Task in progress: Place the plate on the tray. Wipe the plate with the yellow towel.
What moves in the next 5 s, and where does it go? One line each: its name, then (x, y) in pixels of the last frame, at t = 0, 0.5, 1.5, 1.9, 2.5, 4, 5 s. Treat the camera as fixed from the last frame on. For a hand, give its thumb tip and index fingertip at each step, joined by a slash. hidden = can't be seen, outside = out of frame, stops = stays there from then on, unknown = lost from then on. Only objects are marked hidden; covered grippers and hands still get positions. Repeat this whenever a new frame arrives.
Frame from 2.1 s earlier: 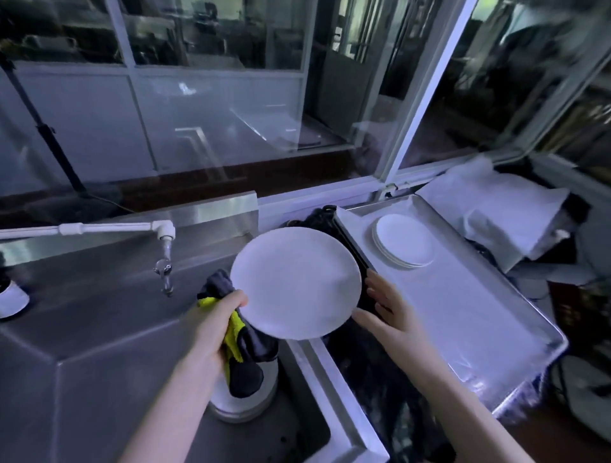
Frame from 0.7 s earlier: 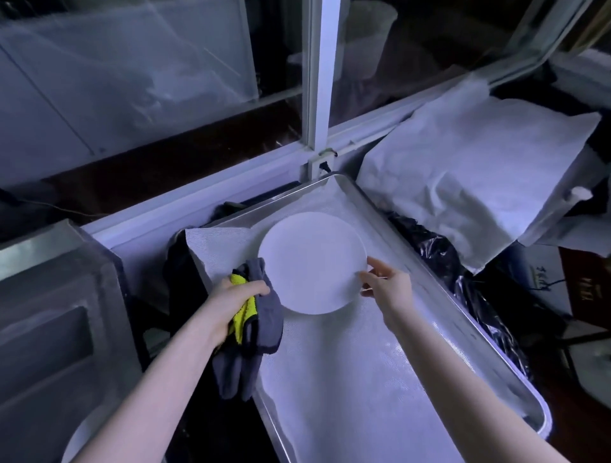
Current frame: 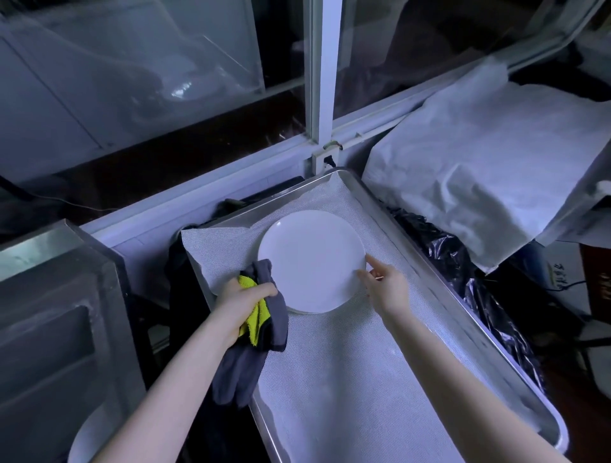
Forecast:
yellow and dark grey towel: (253, 329) (222, 346) outside outside outside outside outside
white round plate: (94, 437) (94, 437) (94, 437) (93, 460) (126, 444) outside outside
left hand: (277, 292)/(272, 286) (228, 291)/(223, 289) outside outside outside outside outside
right hand: (360, 271)/(354, 258) (305, 290)/(300, 280) outside outside/(125, 448) (130, 460)/(161, 443) outside outside

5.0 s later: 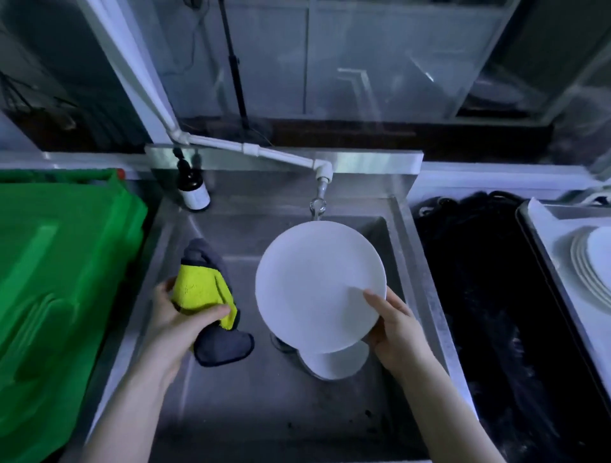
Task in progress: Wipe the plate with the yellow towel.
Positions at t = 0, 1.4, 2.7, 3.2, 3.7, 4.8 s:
yellow and dark grey towel: (207, 299) (301, 270) (299, 254) (283, 232) (297, 210) (284, 264)
white round plate: (321, 285) (341, 230) (354, 214) (361, 213) (332, 248) (343, 294)
left hand: (228, 312)/(191, 279) (305, 270)/(290, 241) (329, 259)/(322, 209) (312, 232)/(303, 184) (337, 204)/(331, 151) (331, 244)/(308, 210)
right hand: (363, 292)/(357, 279) (373, 241)/(367, 234) (392, 214)/(380, 215) (402, 212)/(393, 206) (377, 237)/(362, 237) (360, 228)/(374, 239)

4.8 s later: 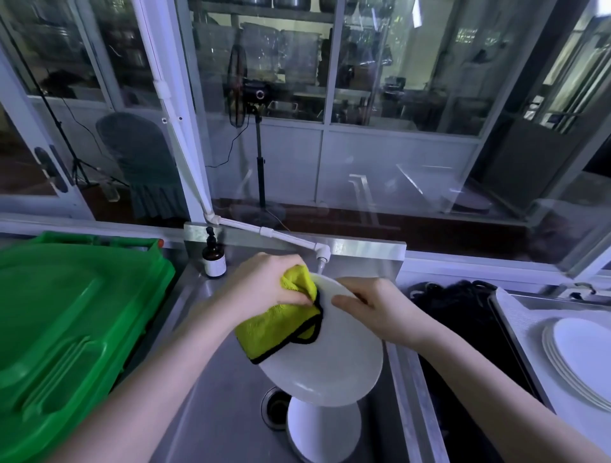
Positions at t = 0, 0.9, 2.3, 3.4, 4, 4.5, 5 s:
yellow and dark grey towel: (282, 317) (282, 330) (279, 340) (284, 325) (282, 328) (287, 329) (289, 326)
white round plate: (320, 339) (323, 314) (340, 354) (334, 329) (334, 320) (342, 334) (320, 277)
left hand: (315, 304)/(302, 280) (268, 286)/(266, 287) (315, 308)/(305, 299) (296, 276)/(291, 272) (290, 281)/(284, 280) (308, 286)/(303, 282) (274, 281)/(273, 285)
right hand: (335, 294)/(347, 304) (349, 272)/(353, 285) (328, 287)/(365, 302) (340, 263)/(378, 282) (357, 260)/(391, 287) (340, 267)/(381, 281) (379, 259)/(374, 270)

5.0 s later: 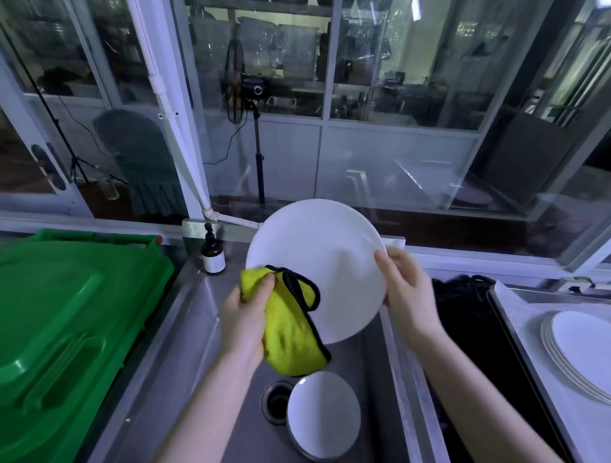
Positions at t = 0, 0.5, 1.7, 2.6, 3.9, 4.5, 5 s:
yellow and dark grey towel: (286, 320) (281, 326) (269, 332) (275, 333) (297, 245) (278, 243) (280, 254)
white round plate: (317, 271) (331, 328) (311, 310) (302, 296) (319, 300) (323, 300) (335, 299)
left hand: (271, 276)/(270, 280) (290, 276)/(283, 274) (262, 281)/(259, 288) (255, 288)/(252, 293) (312, 263)/(318, 235) (284, 255)/(291, 229) (290, 272)/(287, 242)
right hand: (376, 252)/(371, 263) (336, 258)/(376, 275) (362, 260)/(352, 278) (350, 292)/(352, 291) (328, 297)/(329, 309) (335, 313)/(344, 331) (356, 301)/(349, 300)

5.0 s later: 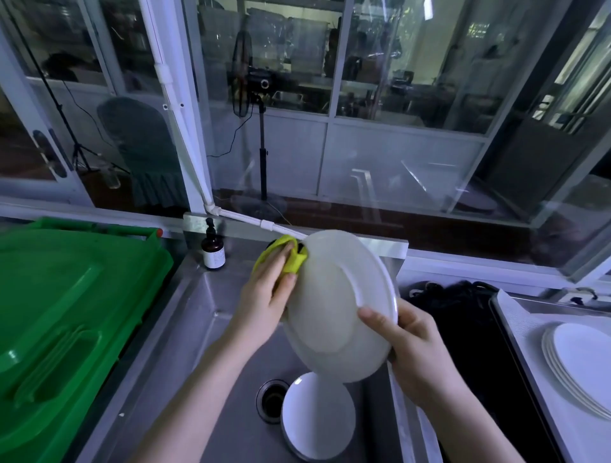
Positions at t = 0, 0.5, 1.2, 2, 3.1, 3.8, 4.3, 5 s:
yellow and dark grey towel: (284, 256) (279, 269) (307, 293) (298, 268) (300, 279) (300, 290) (267, 359) (371, 400)
white round plate: (339, 305) (344, 283) (351, 259) (337, 296) (350, 283) (314, 308) (319, 306) (454, 341)
left hand: (293, 274)/(291, 243) (289, 284)/(289, 247) (326, 331)/(336, 289) (315, 283)/(321, 255) (311, 309)/(326, 279) (319, 311)/(334, 284) (267, 294)/(278, 291) (398, 341)/(395, 338)
right hand: (360, 309)/(353, 307) (375, 285)/(363, 281) (373, 263)/(365, 254) (358, 294)/(345, 286) (376, 281)/(362, 274) (346, 300)/(331, 294) (339, 339)/(322, 332) (508, 398)/(517, 345)

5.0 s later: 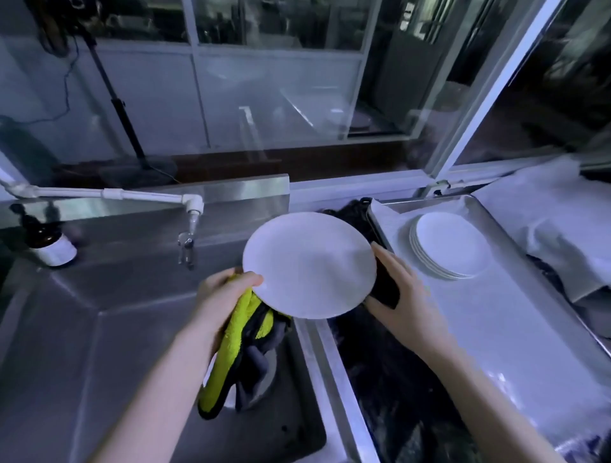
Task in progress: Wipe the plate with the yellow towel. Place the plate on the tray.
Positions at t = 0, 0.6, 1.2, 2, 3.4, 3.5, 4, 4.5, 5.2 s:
yellow and dark grey towel: (243, 348) (418, 296) (412, 291) (403, 294) (210, 413) (208, 414) (182, 425) (107, 413) (134, 291)
white round plate: (309, 264) (458, 251) (450, 249) (448, 243) stops
white round plate: (246, 374) (246, 374) (246, 374) (246, 374) (239, 363) (240, 364) (215, 353) (171, 334) (153, 293)
left hand: (263, 281)/(261, 279) (436, 258)/(437, 241) (428, 257)/(424, 238) (408, 256)/(404, 246) (213, 374)/(215, 372) (213, 377)/(215, 370) (186, 388)/(184, 373) (97, 376)/(103, 383) (167, 305)/(184, 274)
right hand: (367, 297)/(369, 248) (513, 268)/(512, 251) (495, 261)/(495, 245) (471, 248)/(462, 241) (266, 364)/(272, 353) (265, 366)/(274, 356) (240, 356)/(243, 330) (204, 332)/(184, 308) (199, 298)/(181, 279)

